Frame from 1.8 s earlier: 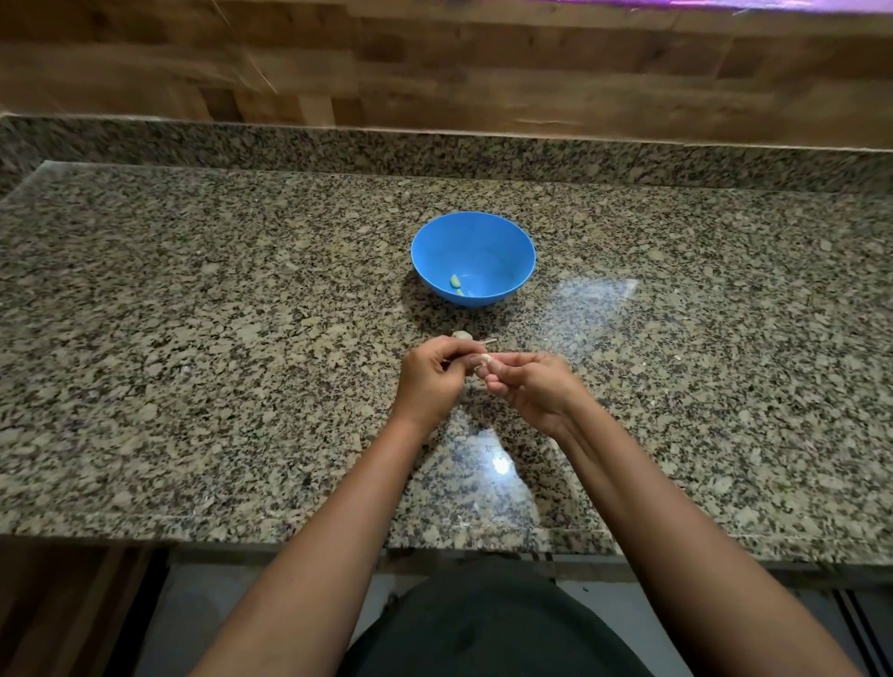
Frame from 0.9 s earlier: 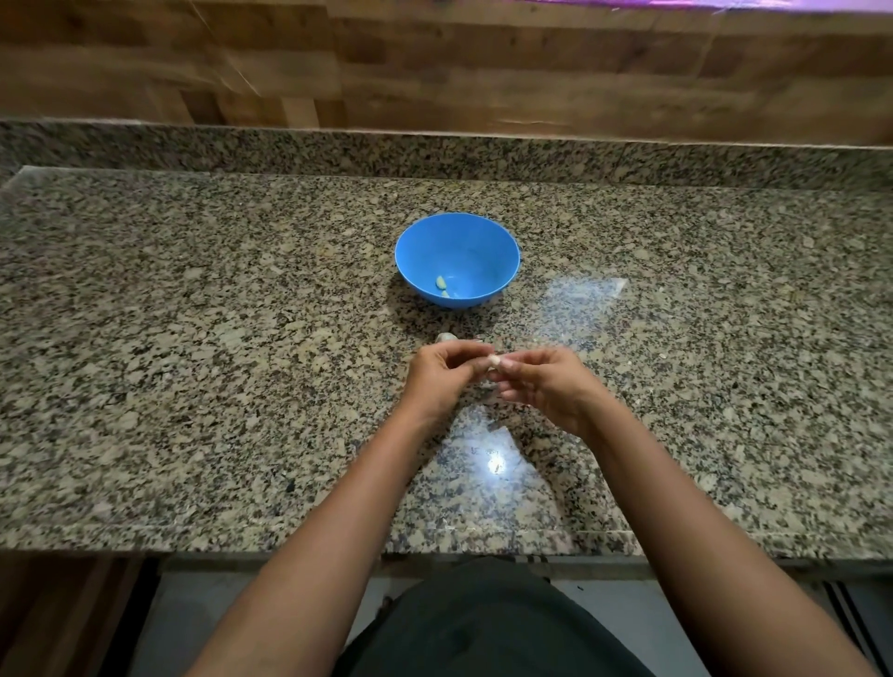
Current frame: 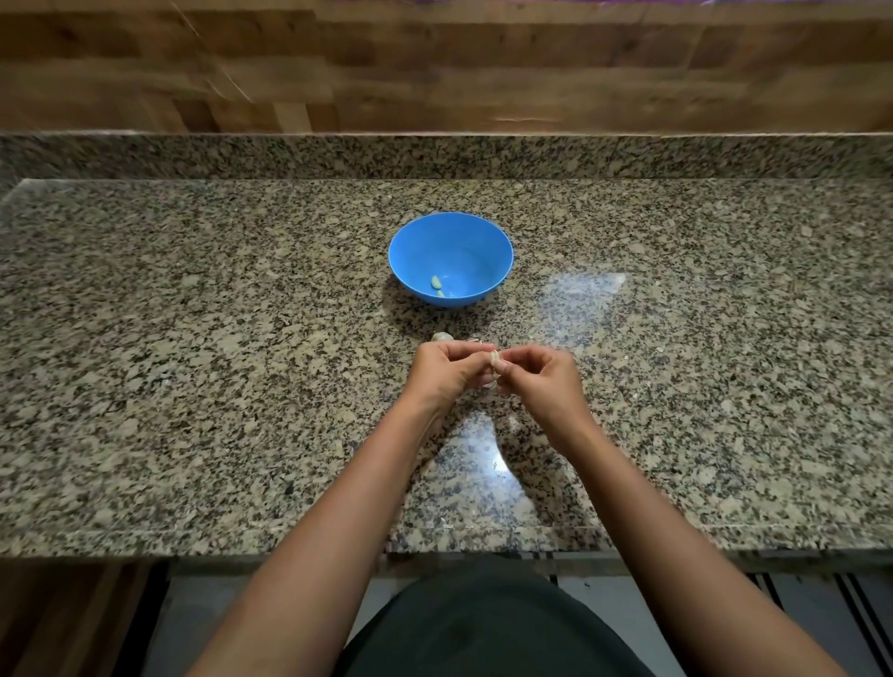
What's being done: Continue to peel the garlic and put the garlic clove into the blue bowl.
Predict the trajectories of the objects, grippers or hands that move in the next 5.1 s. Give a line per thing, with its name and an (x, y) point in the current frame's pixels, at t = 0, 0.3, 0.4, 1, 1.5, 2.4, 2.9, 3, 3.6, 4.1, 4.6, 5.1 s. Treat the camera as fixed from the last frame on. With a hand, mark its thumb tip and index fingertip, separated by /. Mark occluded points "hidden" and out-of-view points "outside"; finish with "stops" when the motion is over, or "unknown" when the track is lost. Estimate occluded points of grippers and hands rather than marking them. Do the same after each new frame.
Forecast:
garlic clove: (495, 359) (495, 361) (494, 364) hidden hidden (498, 374) (506, 373) (507, 373) (507, 380) (513, 371) (514, 373) (519, 375)
left hand: (490, 357)/(496, 354) (492, 361)/(495, 357) (494, 362)/(496, 361) (502, 393)/(498, 360) (499, 394)/(498, 359) (493, 374)/(498, 368) (504, 372)/(505, 373) (506, 370)/(507, 369) (501, 380)/(502, 374) (510, 372)/(513, 365) (513, 370)/(507, 367) (513, 357)/(515, 361)
right hand: (495, 361)/(491, 361) (493, 365)/(492, 362) (487, 370)/(490, 361) (535, 393)/(526, 393) (521, 387)/(508, 375) (513, 377)/(516, 386) (510, 380)/(504, 375) (514, 378)/(505, 378) (522, 372)/(519, 381) (512, 378)/(503, 374) (515, 374)/(498, 381) (522, 374)/(507, 368)

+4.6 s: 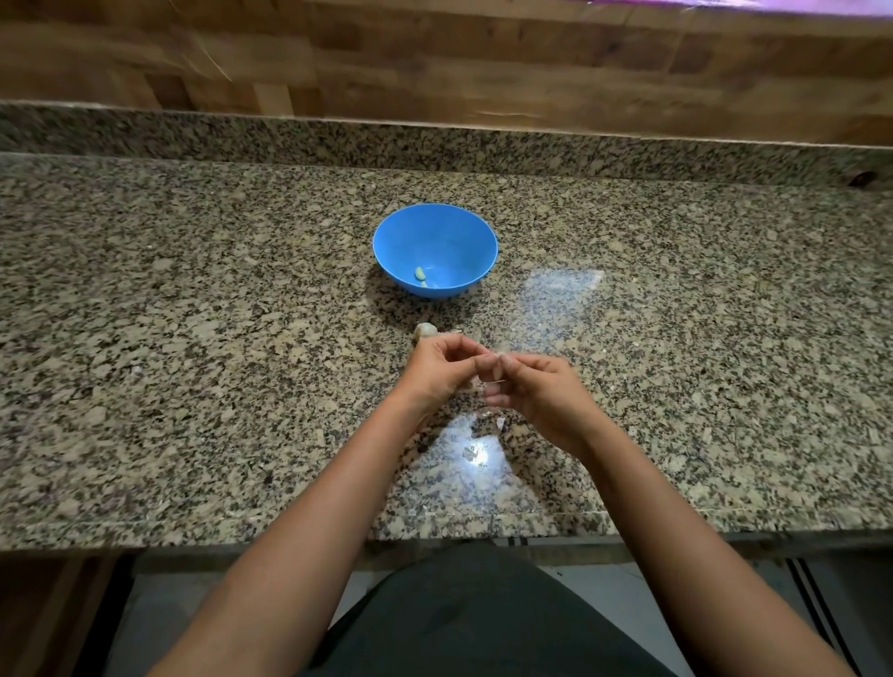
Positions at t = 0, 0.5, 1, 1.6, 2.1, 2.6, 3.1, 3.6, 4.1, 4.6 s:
garlic clove: (498, 363) (503, 365) (506, 364) (509, 359) (506, 359) (471, 357) (461, 360) (495, 369) (503, 379) (511, 388)
left hand: (496, 360)/(491, 358) (497, 348)/(499, 352) (504, 369)/(504, 359) (503, 360)/(501, 350) (508, 362)/(503, 362) (464, 353)/(461, 351) (451, 360)/(452, 357) (493, 359)/(500, 377) (498, 399)/(493, 364) (511, 386)/(511, 382)
right hand: (499, 365)/(482, 371) (505, 364)/(491, 358) (506, 364)/(492, 363) (511, 360)/(499, 355) (506, 364)/(503, 361) (485, 350)/(481, 349) (473, 344)/(466, 346) (512, 372)/(502, 371) (506, 385)/(505, 390) (513, 393)/(508, 385)

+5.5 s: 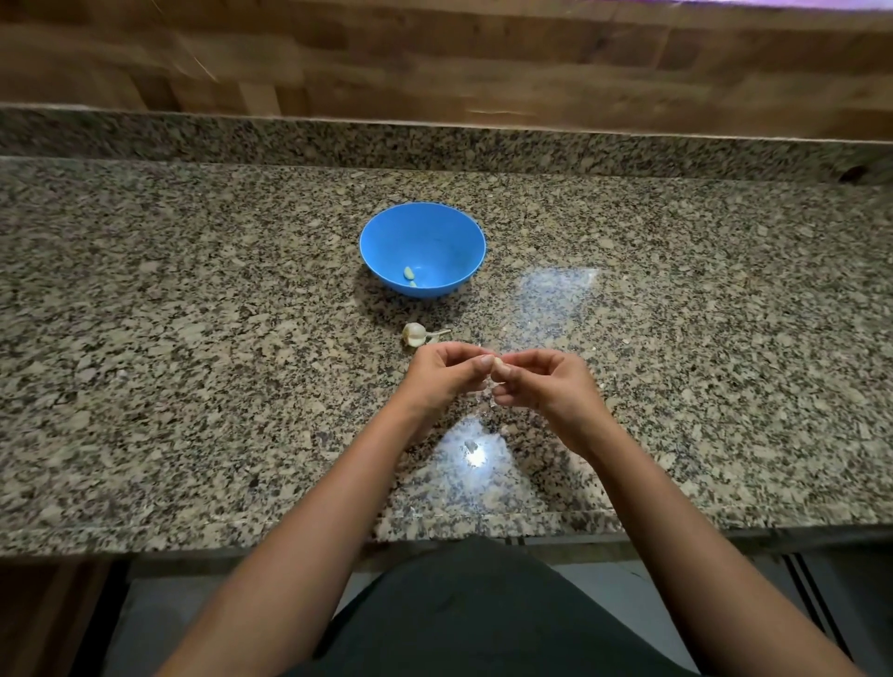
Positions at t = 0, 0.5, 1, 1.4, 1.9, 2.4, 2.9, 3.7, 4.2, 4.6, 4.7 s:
right hand: (499, 373)/(498, 368) (501, 369)/(491, 350) (507, 368)/(505, 356) (500, 365)/(498, 360) (504, 361)/(494, 351) (507, 371)/(497, 354) (505, 367)/(498, 357) (506, 357)/(501, 346) (513, 364)/(498, 357) stops

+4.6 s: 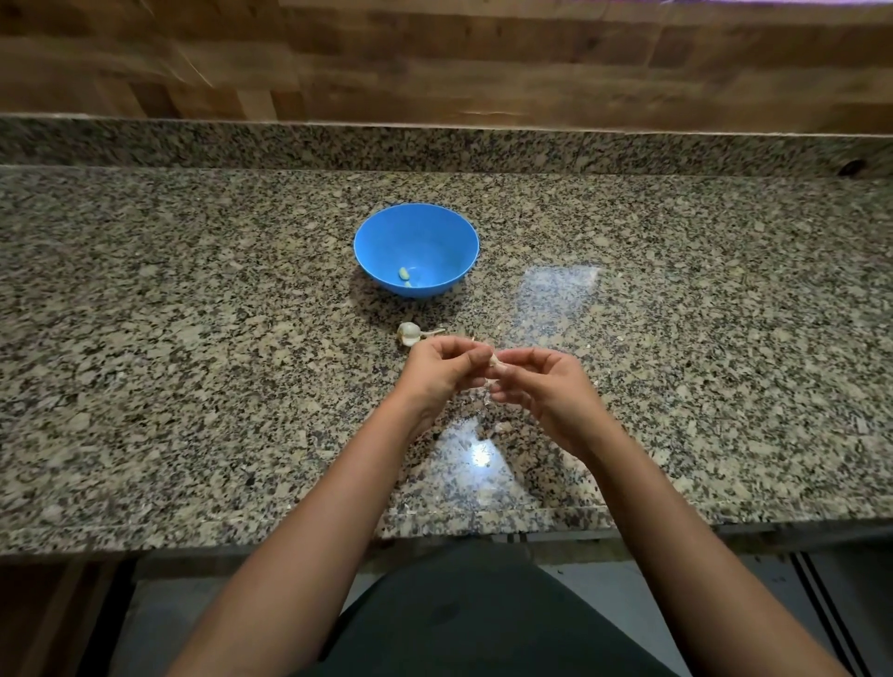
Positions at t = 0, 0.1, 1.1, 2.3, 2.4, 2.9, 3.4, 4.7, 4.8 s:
garlic clove: (494, 360) (492, 359) (495, 366) (509, 342) (509, 342) (488, 343) (489, 348) stops
left hand: (490, 354)/(492, 354) (490, 348)/(489, 353) (488, 375)/(489, 356) (477, 366)/(469, 366) (480, 356)/(475, 362) (488, 353)/(489, 341) (487, 349)/(491, 348) stops
right hand: (499, 368)/(494, 363) (495, 366)/(491, 360) (496, 377)/(490, 366) (515, 372)/(510, 376) (513, 359)/(515, 365) (491, 347)/(484, 342) (489, 356)/(487, 347) (496, 352)/(488, 343) (496, 352)/(488, 346)

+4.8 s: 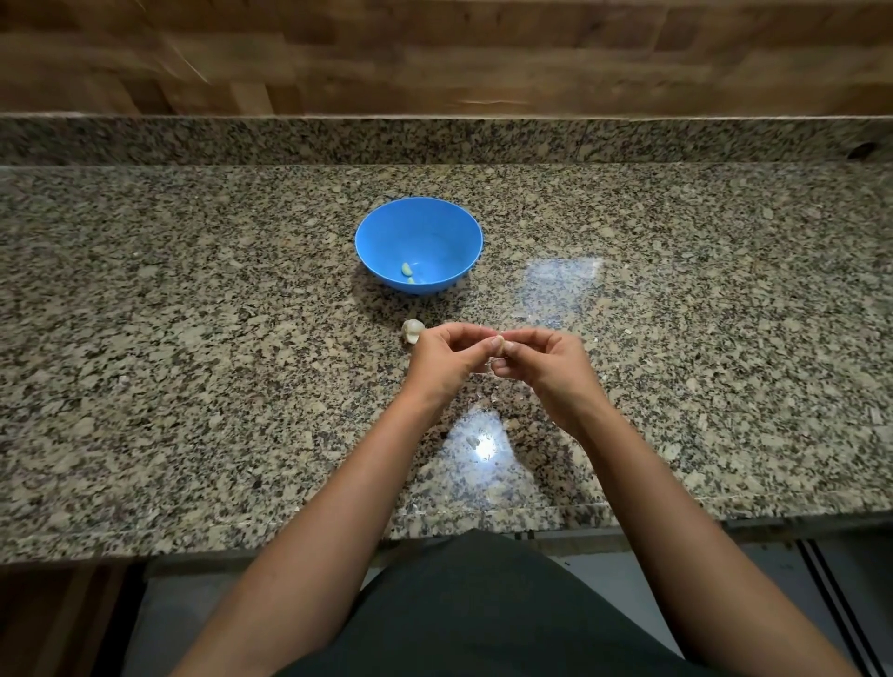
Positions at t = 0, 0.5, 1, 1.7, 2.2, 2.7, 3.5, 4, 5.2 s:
garlic clove: (501, 345) (494, 351) (499, 348) (494, 349) (537, 328) (546, 312) stops
left hand: (499, 344)/(497, 338) (496, 354)/(491, 352) (496, 343)/(499, 336) (494, 338)/(496, 338) (504, 329)/(503, 325) (525, 319)/(524, 291) (512, 384)/(513, 359) (452, 377)/(460, 364) (503, 428)/(517, 399)
right hand: (502, 349)/(494, 343) (494, 358)/(484, 354) (498, 356)/(489, 352) (492, 354)/(483, 352) (536, 328)/(530, 328) (548, 305)/(546, 308) (560, 368)/(550, 362) (463, 426)/(484, 369) (556, 391)/(553, 378)

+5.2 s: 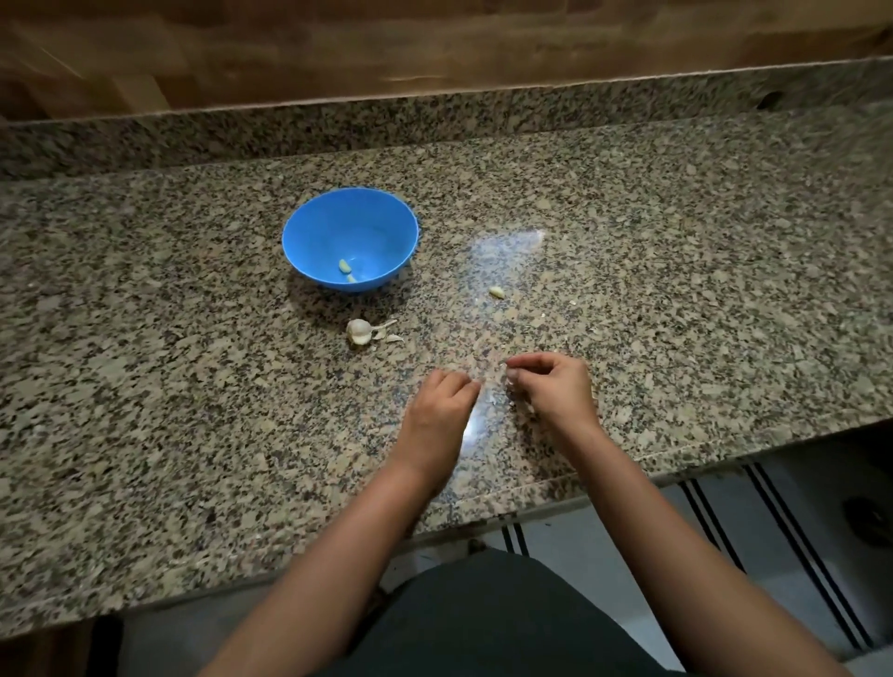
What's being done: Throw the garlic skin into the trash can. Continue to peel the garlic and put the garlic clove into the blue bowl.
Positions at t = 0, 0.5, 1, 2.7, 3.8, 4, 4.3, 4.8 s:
bits of garlic skin: (508, 370) (443, 399) outside hidden hidden hidden hidden hidden
left hand: (463, 415)/(474, 386) (391, 402)/(393, 387) outside outside (336, 363)/(359, 358) (414, 321)/(429, 317) (441, 298)/(450, 293) (433, 281)/(444, 275)
right hand: (510, 372)/(505, 360) (441, 397)/(435, 389) outside outside (417, 359)/(413, 349) (483, 314)/(483, 309) (506, 294)/(505, 284) (486, 292)/(488, 290)

